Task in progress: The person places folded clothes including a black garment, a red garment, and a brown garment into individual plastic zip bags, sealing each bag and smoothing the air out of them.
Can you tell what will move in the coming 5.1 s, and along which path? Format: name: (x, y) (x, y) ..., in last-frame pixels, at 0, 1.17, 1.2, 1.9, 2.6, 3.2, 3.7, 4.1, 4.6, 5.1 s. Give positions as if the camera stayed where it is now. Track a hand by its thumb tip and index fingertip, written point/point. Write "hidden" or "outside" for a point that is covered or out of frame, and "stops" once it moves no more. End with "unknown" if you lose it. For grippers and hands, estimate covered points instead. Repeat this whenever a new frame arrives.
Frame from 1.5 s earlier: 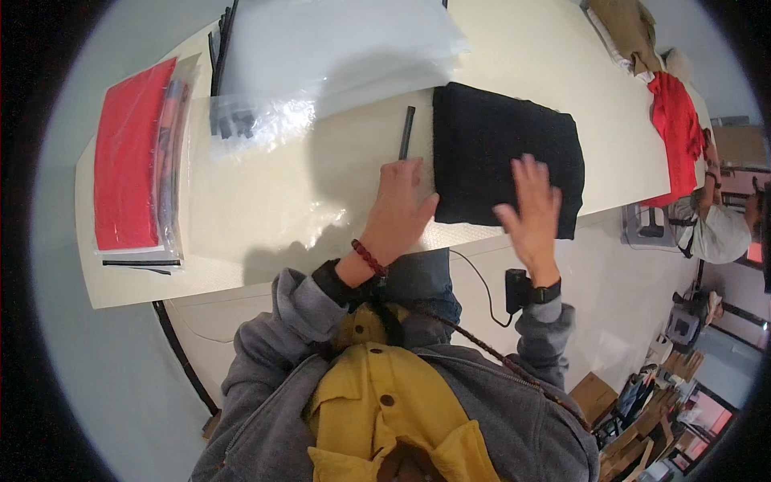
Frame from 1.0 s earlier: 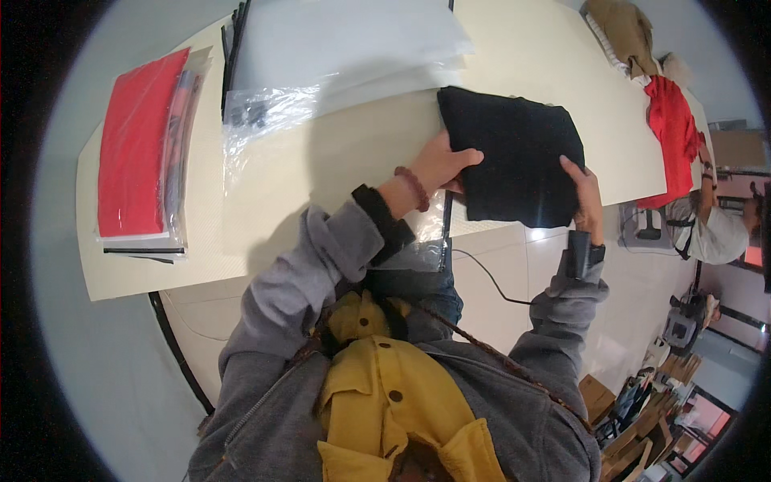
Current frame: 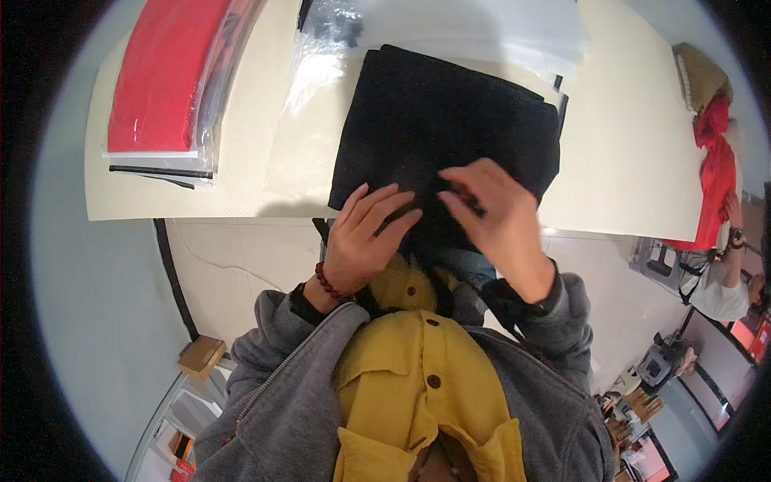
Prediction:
folded black garment: (446, 145) (439, 147) (439, 147) (439, 147) (430, 168) (475, 133) (638, 280) (604, 262) (587, 250) (588, 255)
clear plastic zip bag: (307, 145) (307, 145) (307, 145) (307, 145) (307, 145) (307, 145) (417, 143) (383, 139) (381, 137) (388, 132)
left hand: (399, 223)/(414, 210) (421, 238)/(435, 204) (419, 219)/(431, 180) (422, 280)/(412, 273) (377, 175)/(366, 139) (404, 172)/(426, 131) (476, 222)/(504, 207) (356, 243)/(376, 227) (383, 240)/(405, 217) (373, 234)/(374, 224)
right hand: (447, 199)/(453, 175) (452, 146)/(453, 133) (439, 135)/(440, 120) (545, 248)/(539, 232) (455, 128)/(442, 105) (480, 196)/(503, 149) (661, 254)/(660, 232) (627, 248)/(619, 232) (602, 232)/(595, 223) (598, 240)/(594, 238)

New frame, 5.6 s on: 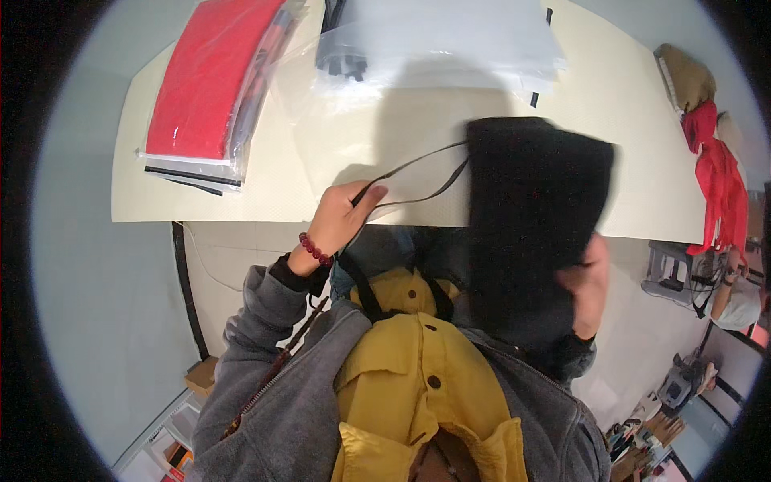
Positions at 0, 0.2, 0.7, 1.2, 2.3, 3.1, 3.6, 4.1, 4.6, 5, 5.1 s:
folded black garment: (530, 223) (430, 237) (439, 242) (430, 110) (416, 121) (427, 135) (438, 127) (430, 104) (432, 106) (429, 111) (427, 111)
clear plastic zip bag: (379, 135) (383, 132) (418, 112) (400, 91) (417, 116) (426, 137) (436, 135) (430, 123) (430, 127) (425, 130) (423, 129)
left hand: (386, 194)/(369, 199) (378, 202)/(381, 183) (422, 179)/(430, 151) (466, 208)/(501, 191) (349, 222)/(330, 167) (333, 202)/(338, 179) (361, 221)/(357, 184) (363, 220)/(365, 188) (357, 225)/(343, 181) (351, 226)/(342, 177) (345, 213)/(349, 166)
right hand: (561, 260)/(555, 205) (463, 259)/(447, 208) (470, 274)/(462, 231) (450, 105)/(462, 77) (445, 135)/(490, 91) (455, 169)/(488, 136) (422, 210)/(444, 144) (445, 158)/(453, 110) (410, 185)/(417, 140) (376, 194)/(374, 148) (426, 195)/(430, 151)

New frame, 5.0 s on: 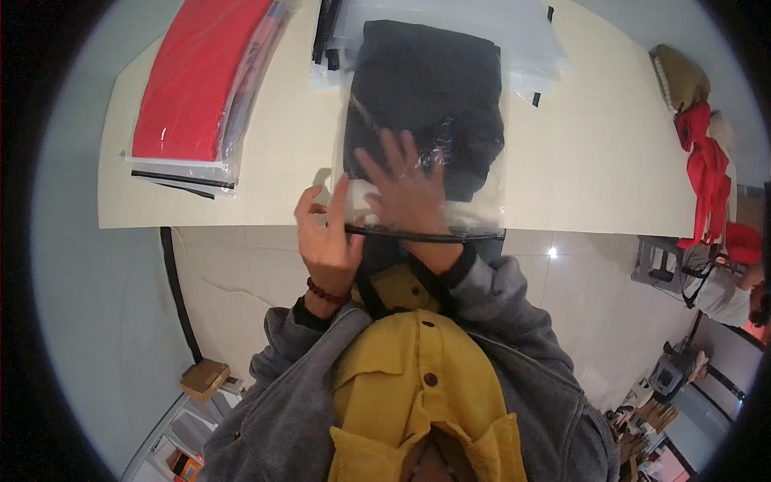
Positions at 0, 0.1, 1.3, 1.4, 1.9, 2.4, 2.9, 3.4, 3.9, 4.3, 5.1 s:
folded black garment: (425, 108) (423, 108) (426, 117) (425, 118) (408, 132) (407, 135) (410, 142) (409, 143) (409, 146) (408, 151) (406, 159)
clear plastic zip bag: (423, 128) (420, 127) (423, 136) (423, 137) (396, 151) (396, 154) (398, 161) (397, 162) (398, 165) (399, 173) (397, 181)
left hand: (349, 229)/(340, 179) (342, 215)/(347, 168) (323, 228)/(335, 241) (320, 225)/(330, 239) (374, 273)/(376, 270) (409, 268)/(416, 271) (408, 270)/(411, 273) (398, 265)/(399, 270) (368, 254)/(368, 263) (335, 248)/(336, 254) (270, 233)/(275, 234)
right hand: (372, 194)/(371, 147) (423, 194)/(428, 150) (499, 256)/(502, 248) (512, 237)/(506, 244) (408, 276)/(406, 278) (415, 273)/(414, 275) (414, 274)/(417, 278) (413, 275)/(417, 278) (419, 283)/(424, 289) (425, 296)/(431, 303) (439, 309)/(443, 312)

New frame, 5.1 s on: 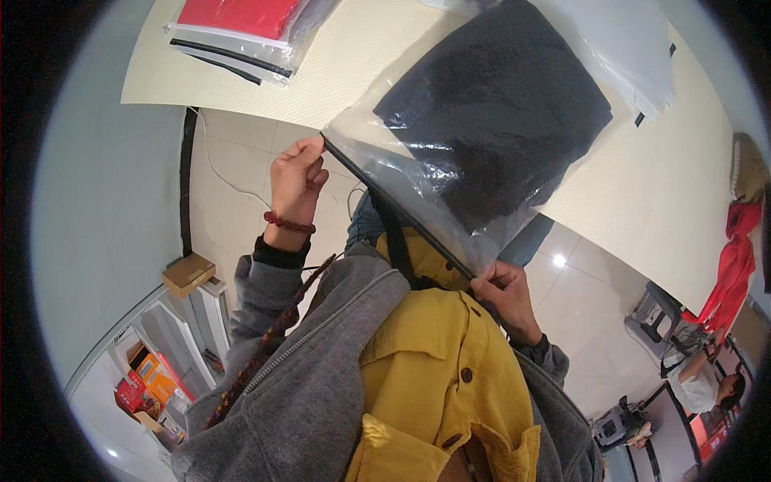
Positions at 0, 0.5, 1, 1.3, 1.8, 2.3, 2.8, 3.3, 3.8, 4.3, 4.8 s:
folded black garment: (496, 114) (505, 129) (582, 168) (575, 166) (582, 165) (582, 165) (582, 165) (582, 165) (582, 165) (582, 165) (574, 161)
clear plastic zip bag: (477, 133) (498, 143) (588, 178) (579, 173) (582, 172) (582, 172) (582, 172) (582, 172) (582, 172) (582, 172) (574, 168)
left hand: (315, 139)/(321, 142) (346, 223)/(338, 232) (570, 147)/(598, 108) (557, 144)/(584, 97) (571, 157)/(598, 107) (571, 164)/(594, 116) (566, 146)/(595, 108) (576, 190)/(612, 161) (581, 181)/(611, 157) (560, 174)/(592, 135) (480, 107)/(464, 106)
right hand: (471, 281)/(474, 286) (561, 274)/(563, 281) (676, 200)/(669, 202) (664, 200)/(666, 203) (609, 196)/(649, 186) (603, 196)/(635, 187) (604, 192)/(641, 180) (587, 214)/(620, 192) (596, 176)/(621, 159) (625, 219)/(652, 212) (613, 253)/(605, 250)

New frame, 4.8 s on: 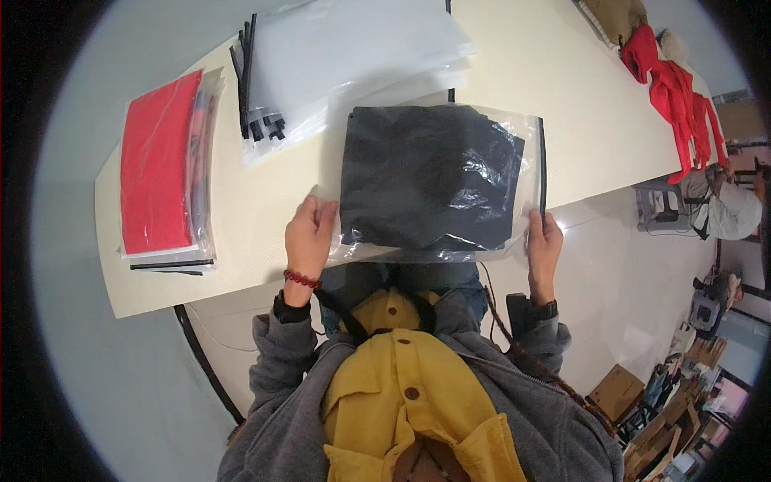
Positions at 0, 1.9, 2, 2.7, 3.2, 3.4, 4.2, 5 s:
folded black garment: (430, 178) (364, 213) (363, 211) (342, 201) stops
clear plastic zip bag: (437, 182) (377, 214) (376, 212) (353, 197) stops
left hand: (330, 205)/(321, 211) (443, 114)/(437, 117) (441, 108)/(434, 111) (354, 44)/(366, 33) (362, 142)/(365, 130) (297, 190)/(293, 167) (313, 208)/(295, 168) (334, 260)/(306, 224)
right hand: (533, 210)/(527, 214) (448, 185)/(452, 195) (450, 199)/(454, 208) (350, 289)/(341, 223) (307, 293)/(315, 263) (353, 280)/(344, 246) (341, 175)/(330, 132) (404, 230)/(413, 178)

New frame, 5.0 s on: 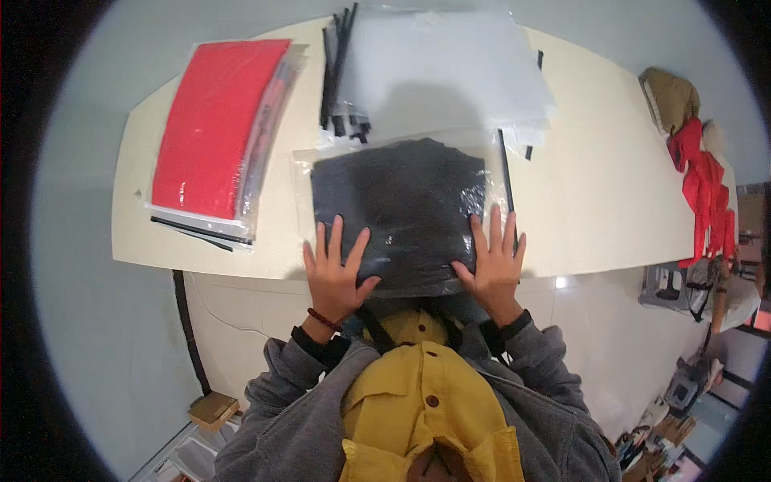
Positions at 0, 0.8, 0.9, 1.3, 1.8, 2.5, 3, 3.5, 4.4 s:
folded black garment: (404, 214) (384, 226) (360, 242) (237, 234) (216, 106) stops
clear plastic zip bag: (410, 213) (394, 227) (373, 246) (254, 267) (213, 125) stops
left hand: (384, 273)/(363, 231) (339, 305)/(355, 300) (319, 319)/(355, 304) (160, 248)/(184, 229) (155, 144)/(146, 125) (204, 123)/(193, 102) (262, 131)/(268, 100) (442, 230)/(463, 173) (441, 255)/(448, 204)
right hand: (453, 261)/(475, 216) (465, 221)/(461, 221) (432, 263)/(424, 253) (330, 386)/(332, 374) (193, 219)/(192, 236) (321, 260)/(309, 249) (576, 235)/(565, 231) (640, 142)/(654, 137) (663, 133)/(675, 117)

